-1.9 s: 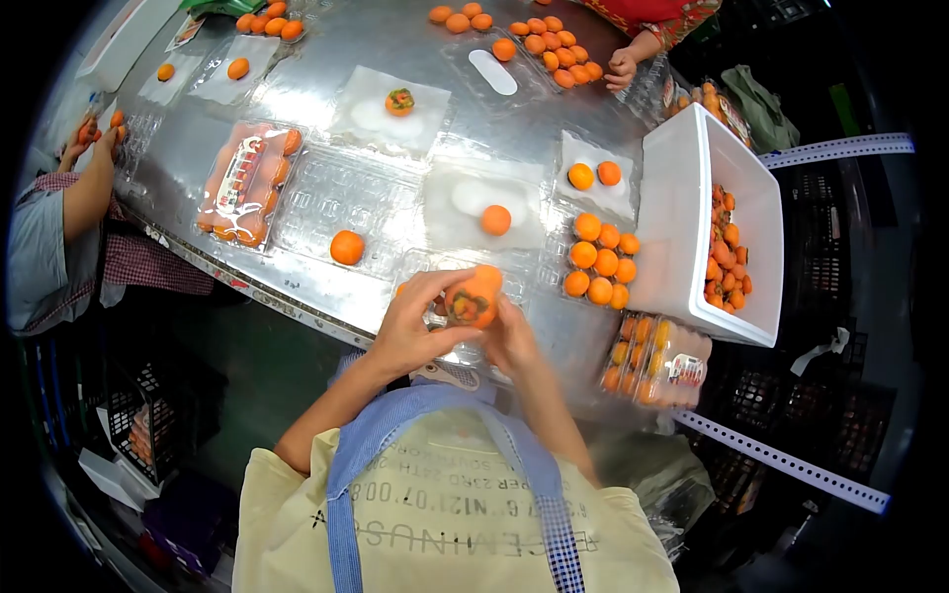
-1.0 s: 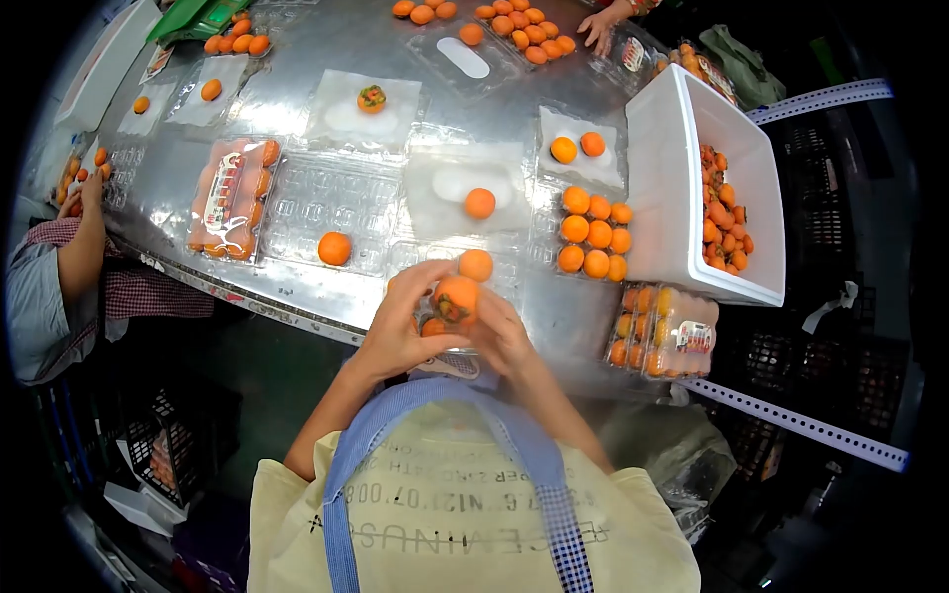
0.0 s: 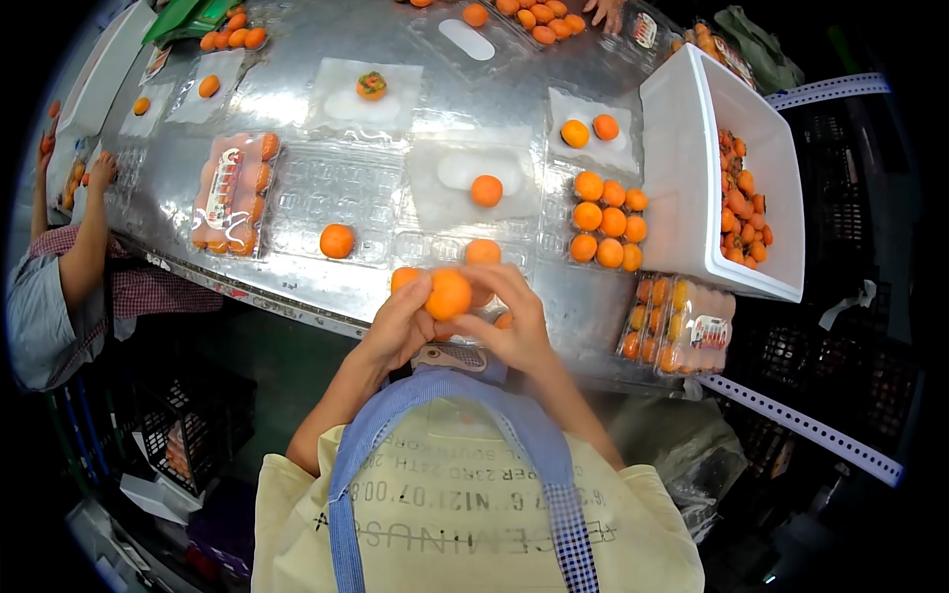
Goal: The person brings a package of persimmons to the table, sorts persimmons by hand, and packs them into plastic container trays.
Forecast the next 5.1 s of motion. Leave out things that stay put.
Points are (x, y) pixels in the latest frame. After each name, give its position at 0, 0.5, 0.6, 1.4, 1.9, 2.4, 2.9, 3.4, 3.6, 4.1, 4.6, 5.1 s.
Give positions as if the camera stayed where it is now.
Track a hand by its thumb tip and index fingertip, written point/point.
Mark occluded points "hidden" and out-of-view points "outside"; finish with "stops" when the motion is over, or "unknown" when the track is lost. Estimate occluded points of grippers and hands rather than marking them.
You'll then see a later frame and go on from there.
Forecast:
large orange persimmon: (448, 294) (451, 296) (451, 296) (447, 293) (462, 281) (578, 193) (573, 206) (562, 209) (565, 210) (567, 218) stops
left hand: (425, 273)/(464, 275) (428, 268)/(467, 282) (428, 269)/(467, 283) (428, 269)/(460, 285) (430, 267)/(454, 260) (422, 265)/(432, 255) (406, 265)/(416, 257) (403, 271)/(412, 262) (403, 273)/(412, 264) outside (737, 547)/(762, 527) (775, 501)/(794, 481)
right hand: (456, 321)/(467, 273) (463, 303)/(468, 275) (462, 304)/(467, 276) (465, 305)/(467, 274) (457, 309)/(473, 257) (565, 209)/(590, 182) (567, 224)/(579, 196) (561, 223)/(569, 200) (564, 221)/(572, 194) (594, 292)/(598, 278) (580, 307)/(578, 299) (625, 272)/(609, 275)

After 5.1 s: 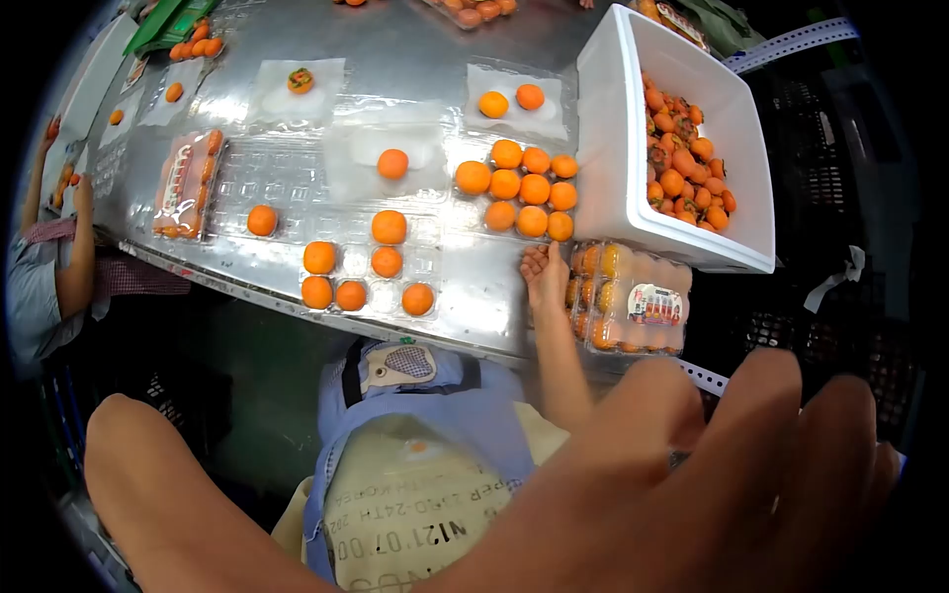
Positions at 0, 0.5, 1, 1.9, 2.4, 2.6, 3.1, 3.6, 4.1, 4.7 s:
orange persimmon: (504, 184) (504, 184) (504, 184) (504, 184) (504, 184) (504, 184) (501, 197) (515, 189) (544, 214) (580, 239)
left hand: (709, 516)/(741, 487) (690, 510)/(720, 483) (664, 523)/(695, 499) (606, 454)/(633, 401) (326, 312)/(325, 296) (324, 317)/(325, 303) (347, 322)/(350, 310) (366, 322)/(368, 309) (382, 323)/(384, 310) (385, 333)/(388, 321)
right hand: (554, 242)/(537, 247) (556, 245)/(548, 248) (546, 263)/(532, 260) (540, 263)/(525, 262) (514, 253)/(509, 253) (509, 214)/(519, 199) (498, 204)/(513, 183) (511, 192)/(530, 173) (567, 213)/(557, 186) (577, 262)/(591, 212)

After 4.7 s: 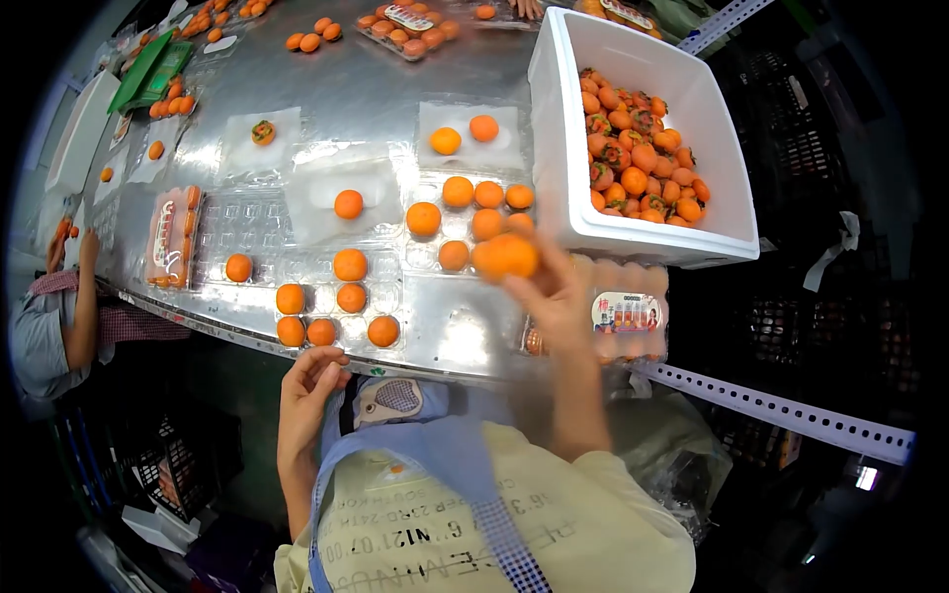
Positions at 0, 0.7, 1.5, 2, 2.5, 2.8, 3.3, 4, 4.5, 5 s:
large orange persimmon: (350, 265) (350, 265) (350, 265) (350, 265) (350, 265) (349, 264) (334, 271) (297, 307) (294, 330) (278, 322)
left hand: (336, 366)/(340, 354) (272, 339)/(280, 329) (246, 318)/(254, 312) (261, 322)/(265, 316) (265, 320)/(271, 314) (268, 316)/(274, 310) (278, 312)/(271, 276) (281, 308)/(295, 280) (279, 302)/(291, 299) (247, 281)/(273, 297)
right hand: (504, 280)/(515, 227) (515, 159)/(520, 149) (363, 330)/(371, 303) (290, 308)/(286, 283) (343, 271)/(346, 244) (339, 278)/(344, 246) (318, 255)/(322, 261) (275, 278)/(274, 266) (260, 259)/(256, 256) (262, 286)/(266, 263)

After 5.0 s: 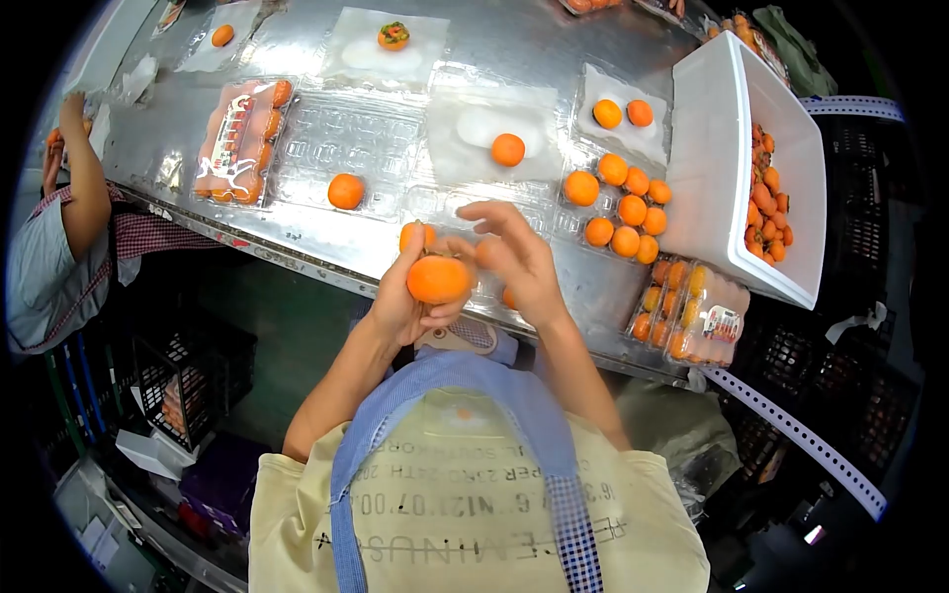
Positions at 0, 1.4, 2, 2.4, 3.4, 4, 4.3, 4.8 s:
large orange persimmon: (437, 280) (459, 251) (463, 266) (459, 263) (479, 247) (582, 219) (623, 203) (612, 200)
left hand: (412, 225)/(463, 258) (447, 247)/(456, 224) (454, 292)/(455, 237) (465, 294)/(450, 240) (441, 248)/(451, 244) (448, 256)/(451, 248) stops
right hand: (481, 251)/(467, 215) (487, 237)/(466, 225) (492, 250)/(478, 235) (482, 259)/(477, 234) (476, 274)/(487, 222) (573, 237)/(599, 203) (619, 219)/(640, 189) (616, 215)/(623, 188)

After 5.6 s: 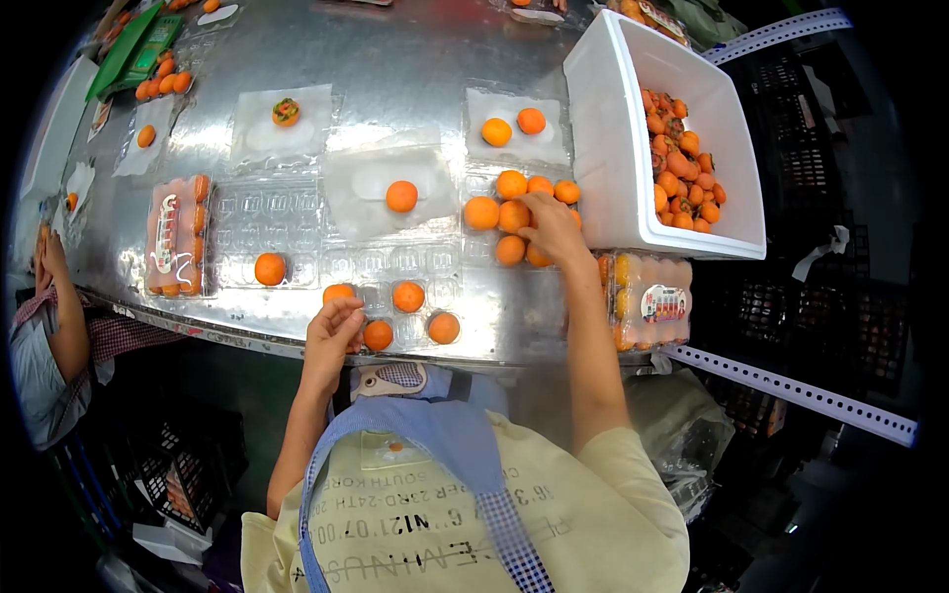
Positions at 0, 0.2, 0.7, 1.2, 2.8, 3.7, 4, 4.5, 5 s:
small reddish-orange persimmon: (408, 296) (408, 296) (408, 296) (408, 296) (408, 294) (413, 311) (400, 313) (403, 316) (387, 329)
left hand: (359, 315)/(361, 304) (360, 314)/(362, 305) (330, 310)/(332, 303) (317, 324)/(318, 314) unknown
right hand: (521, 231)/(520, 201) (524, 231)/(525, 199) (487, 271)/(486, 249) (379, 357)/(364, 328) (410, 308)/(402, 283) (407, 344)/(403, 293) (409, 346)/(415, 307) (415, 336)/(415, 312) (399, 351)/(403, 323)

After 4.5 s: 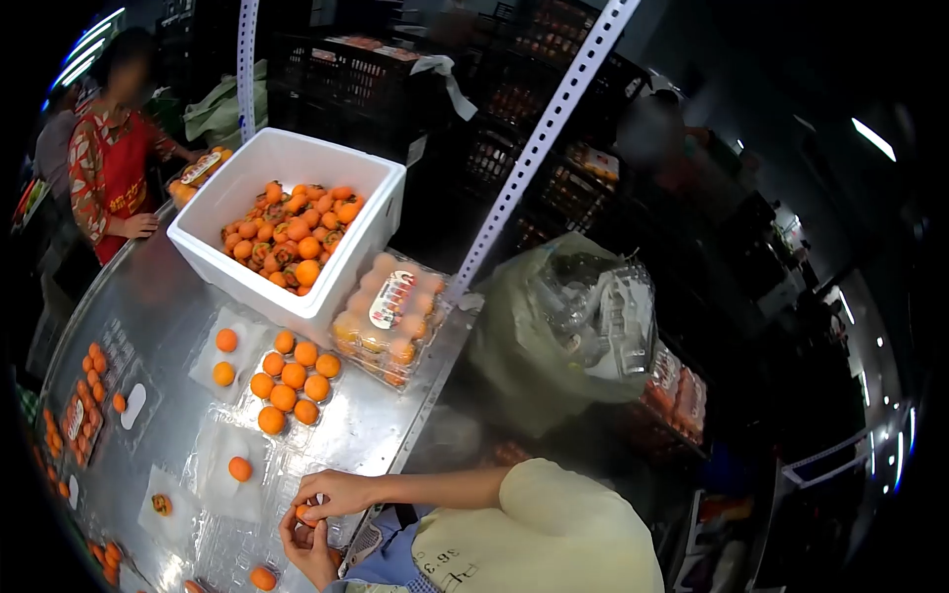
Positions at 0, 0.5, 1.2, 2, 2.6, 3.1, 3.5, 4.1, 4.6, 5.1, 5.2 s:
small reddish-orange persimmon: (307, 513) (312, 528) (309, 522) (291, 391) hidden hidden hidden hidden hidden hidden hidden
left hand: (322, 521)/(297, 506) (324, 533)/(295, 520) (320, 533)/(289, 520) (283, 548)/(260, 537) (297, 574)/(290, 569) (300, 572)/(290, 567) (296, 557)/(259, 550) (301, 553)/(267, 544) (301, 552)/(262, 548) (301, 556)/(264, 547) (299, 561)/(266, 546)
right hand: (311, 516)/(298, 506) (320, 531)/(305, 517) (308, 526)/(285, 515) (291, 415)/(276, 389) (298, 546)/(274, 542) (295, 547)/(273, 541) (284, 545)/(273, 540) (279, 528)/(293, 540) (293, 552)/(269, 535) stops

